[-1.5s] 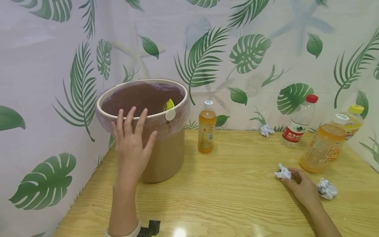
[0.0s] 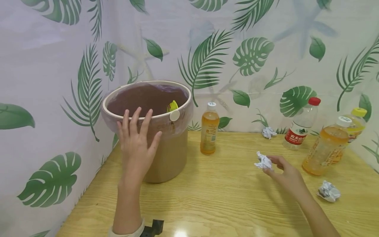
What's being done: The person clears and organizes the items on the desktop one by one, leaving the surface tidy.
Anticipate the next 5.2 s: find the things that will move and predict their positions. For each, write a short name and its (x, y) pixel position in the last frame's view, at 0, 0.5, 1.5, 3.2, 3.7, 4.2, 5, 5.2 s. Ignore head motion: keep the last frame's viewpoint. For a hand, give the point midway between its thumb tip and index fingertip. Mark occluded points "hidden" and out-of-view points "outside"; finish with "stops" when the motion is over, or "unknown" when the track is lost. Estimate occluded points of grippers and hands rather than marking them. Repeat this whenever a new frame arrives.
crumpled white paper ball: (264, 161) (254, 151) (231, 129) (182, 93) (173, 95) (171, 96) (172, 99) hidden
right hand: (264, 158) (255, 148) (235, 129) (191, 97) (182, 99) stops

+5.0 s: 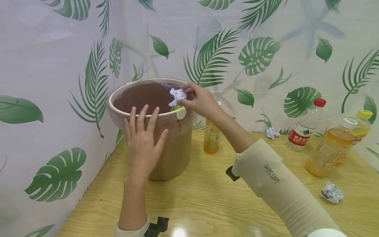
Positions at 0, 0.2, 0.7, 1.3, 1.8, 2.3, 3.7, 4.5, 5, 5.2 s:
right hand: (186, 98) (186, 97) (189, 98) (219, 107) (257, 123) (286, 139) (317, 166) (320, 179) (321, 181) (323, 183)

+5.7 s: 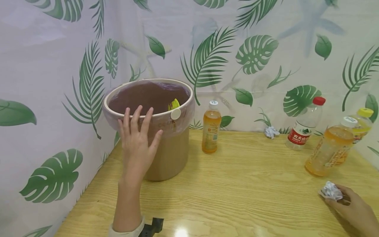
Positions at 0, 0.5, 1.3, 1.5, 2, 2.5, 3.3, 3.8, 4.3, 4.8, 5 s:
crumpled white paper ball: (330, 192) (330, 190) (321, 185) (317, 183) (306, 178) (291, 172) (263, 152) (247, 138) (228, 125) (215, 111) (210, 104)
right hand: (323, 184) (325, 184) (317, 178) (314, 177) (304, 172) (291, 167) (267, 149) (252, 138) (238, 126) (225, 114) (221, 108)

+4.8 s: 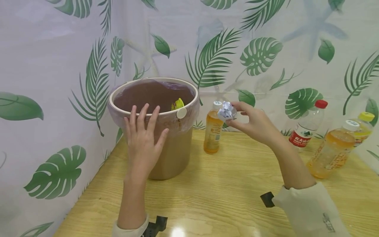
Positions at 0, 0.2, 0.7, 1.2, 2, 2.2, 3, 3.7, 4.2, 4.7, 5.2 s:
crumpled white paper ball: (227, 111) (222, 104) (207, 91) (190, 85) (182, 94) (183, 93) hidden hidden hidden hidden hidden
right hand: (230, 114) (226, 108) (212, 97) (197, 90) (191, 97) (191, 97) (190, 99) (204, 96) (250, 95) (270, 116) (271, 127)

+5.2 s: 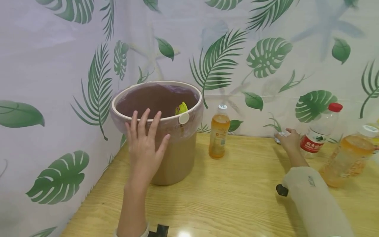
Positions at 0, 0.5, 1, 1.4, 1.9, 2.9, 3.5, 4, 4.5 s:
crumpled white paper ball: (280, 137) (279, 136) (276, 138) (271, 143) (268, 144) (267, 145) (267, 144) (266, 145) (264, 141)
right hand: (280, 130) (280, 135) (275, 138) (272, 142) (268, 141) (264, 141) (264, 140) (263, 139) (260, 136)

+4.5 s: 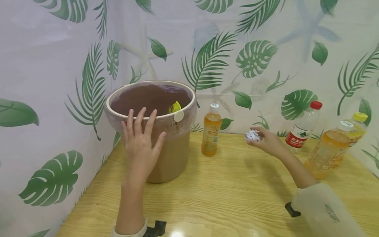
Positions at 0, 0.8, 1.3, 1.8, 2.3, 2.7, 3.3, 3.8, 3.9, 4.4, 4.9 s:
crumpled white paper ball: (253, 136) (238, 121) (225, 111) (213, 102) (199, 91) (186, 88) (177, 95) (177, 96) (177, 96) (177, 97) (177, 100)
right hand: (250, 133) (236, 120) (225, 111) (214, 103) (200, 93) (189, 90) (181, 96) stops

